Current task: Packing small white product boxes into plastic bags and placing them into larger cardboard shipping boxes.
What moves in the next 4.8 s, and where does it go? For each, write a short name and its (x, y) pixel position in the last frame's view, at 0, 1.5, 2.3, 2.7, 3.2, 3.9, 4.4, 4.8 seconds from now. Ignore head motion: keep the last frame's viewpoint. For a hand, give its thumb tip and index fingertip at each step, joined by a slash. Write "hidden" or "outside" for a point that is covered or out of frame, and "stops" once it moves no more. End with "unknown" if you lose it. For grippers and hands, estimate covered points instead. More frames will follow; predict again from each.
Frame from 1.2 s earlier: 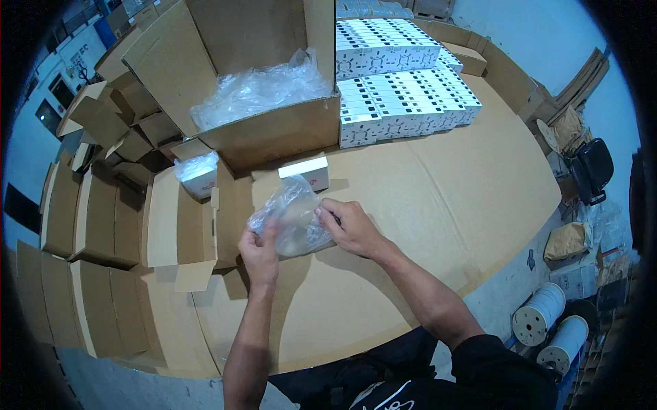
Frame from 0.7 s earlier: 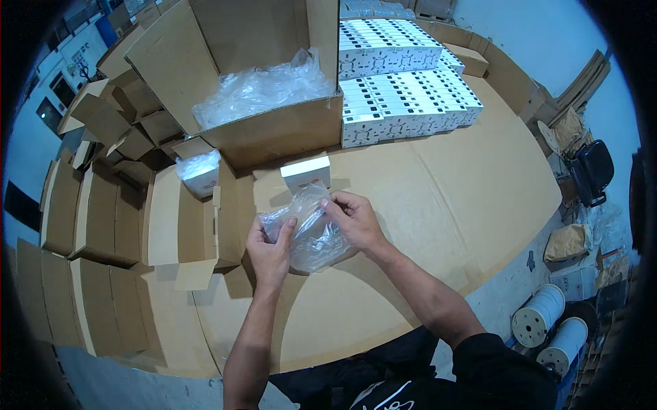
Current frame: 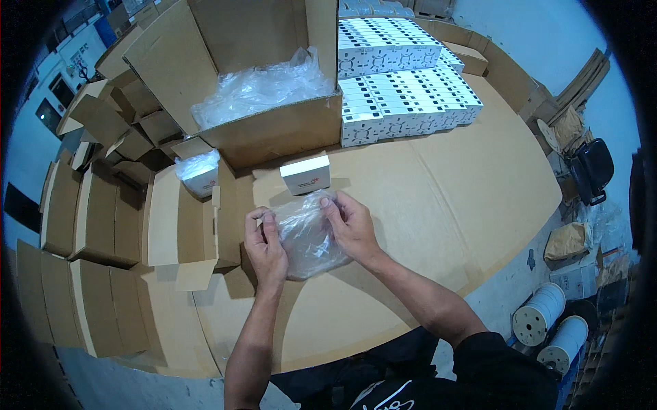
clear plastic bag: (306, 234) (311, 229) (297, 230) (305, 234) (308, 222) (304, 218) stops
small white box with red logo: (306, 175) (306, 175) (306, 175) (306, 175) (306, 175) (304, 175) (312, 142) (302, 171)
left hand: (265, 214)/(270, 216) (315, 236)/(302, 222) (309, 231)/(293, 216) (320, 245)/(297, 211) (318, 244)/(294, 212) (312, 240)/(291, 206) stops
right hand: (323, 201)/(322, 211) (352, 171)/(346, 173) (309, 229)/(310, 220) (307, 229)/(290, 218) (316, 192)/(304, 177) (324, 175)/(317, 158) (335, 155)/(343, 145) (329, 166)/(335, 156)

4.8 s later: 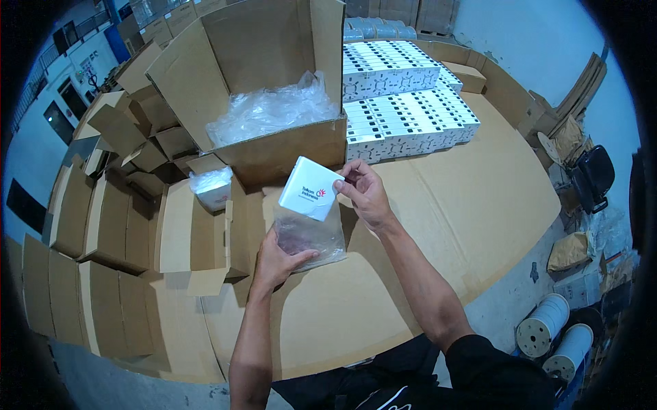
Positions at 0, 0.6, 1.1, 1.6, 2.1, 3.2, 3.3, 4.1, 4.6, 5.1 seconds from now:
clear plastic bag: (310, 236) (311, 235) (301, 228) (300, 225) (302, 224) (301, 231) stops
small white box with red logo: (311, 189) (309, 215) (297, 217) (300, 225) (302, 228) stops
left hand: (318, 252)/(299, 222) (319, 251)/(300, 223) (287, 223)/(288, 218) (283, 221)/(286, 218) (271, 220)/(284, 214) (286, 227)/(285, 227) (285, 226)/(283, 229) (280, 222)/(270, 234) (291, 232)/(290, 225) (303, 231)/(294, 216)
right hand: (336, 184)/(342, 175) (325, 197)/(331, 188) (317, 204)/(316, 197) (314, 203)/(308, 203) (320, 201)/(307, 201) (317, 220)/(319, 222) (317, 220)/(323, 222) (320, 240)/(307, 227) (316, 234)/(305, 218) (319, 227)/(311, 212)

